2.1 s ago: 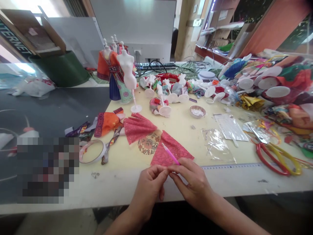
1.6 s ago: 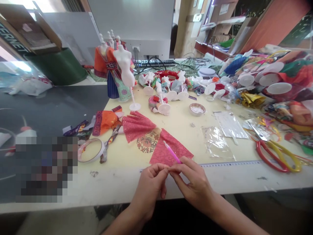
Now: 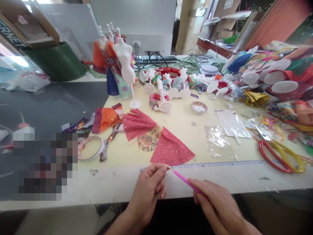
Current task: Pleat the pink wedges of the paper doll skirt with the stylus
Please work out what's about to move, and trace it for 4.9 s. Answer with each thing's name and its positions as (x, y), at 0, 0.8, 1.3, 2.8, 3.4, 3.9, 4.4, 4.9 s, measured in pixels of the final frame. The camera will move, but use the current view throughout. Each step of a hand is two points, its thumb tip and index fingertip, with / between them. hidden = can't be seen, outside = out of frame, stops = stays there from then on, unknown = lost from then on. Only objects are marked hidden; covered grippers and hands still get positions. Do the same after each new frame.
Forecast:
pink stylus pen: (187, 181) (186, 182) (186, 178) (184, 172) (190, 169) (188, 170) stops
left hand: (168, 166)/(169, 170) (168, 167)/(169, 170) (168, 167)/(169, 171) (149, 162)/(150, 166) (150, 168)/(150, 173) (163, 170)/(166, 173) (166, 172)/(169, 171) (165, 170)/(170, 169)
right hand: (203, 198)/(190, 182) (201, 196)/(188, 181) (199, 183)/(186, 178) (194, 175)/(185, 172) (201, 172)/(194, 170) (198, 174)/(192, 172) stops

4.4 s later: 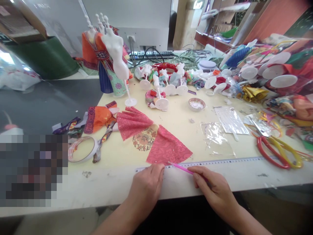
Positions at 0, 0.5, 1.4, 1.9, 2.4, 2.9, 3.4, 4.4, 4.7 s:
left hand: (162, 171)/(166, 170) (162, 169)/(167, 168) (162, 170)/(167, 166) (163, 169)/(168, 164) stops

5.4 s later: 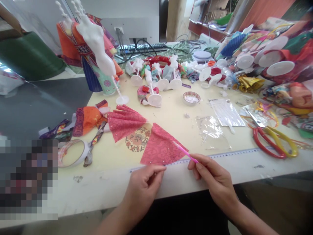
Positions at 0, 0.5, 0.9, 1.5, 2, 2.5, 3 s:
pink stylus pen: (187, 154) (186, 157) (191, 158) (197, 160) (200, 158) (199, 159) (208, 162)
left hand: (162, 170)/(166, 170) (172, 170)/(174, 179) (172, 172)/(176, 173) (168, 165)/(176, 166) (171, 166)/(179, 163) (178, 169)/(178, 157) (172, 162)/(176, 153)
right hand: (197, 165)/(190, 156) (197, 170)/(190, 157) (200, 169)/(194, 156) (205, 171)/(199, 156) (205, 170)/(199, 160) (205, 170)/(199, 160) (209, 171)/(206, 165)

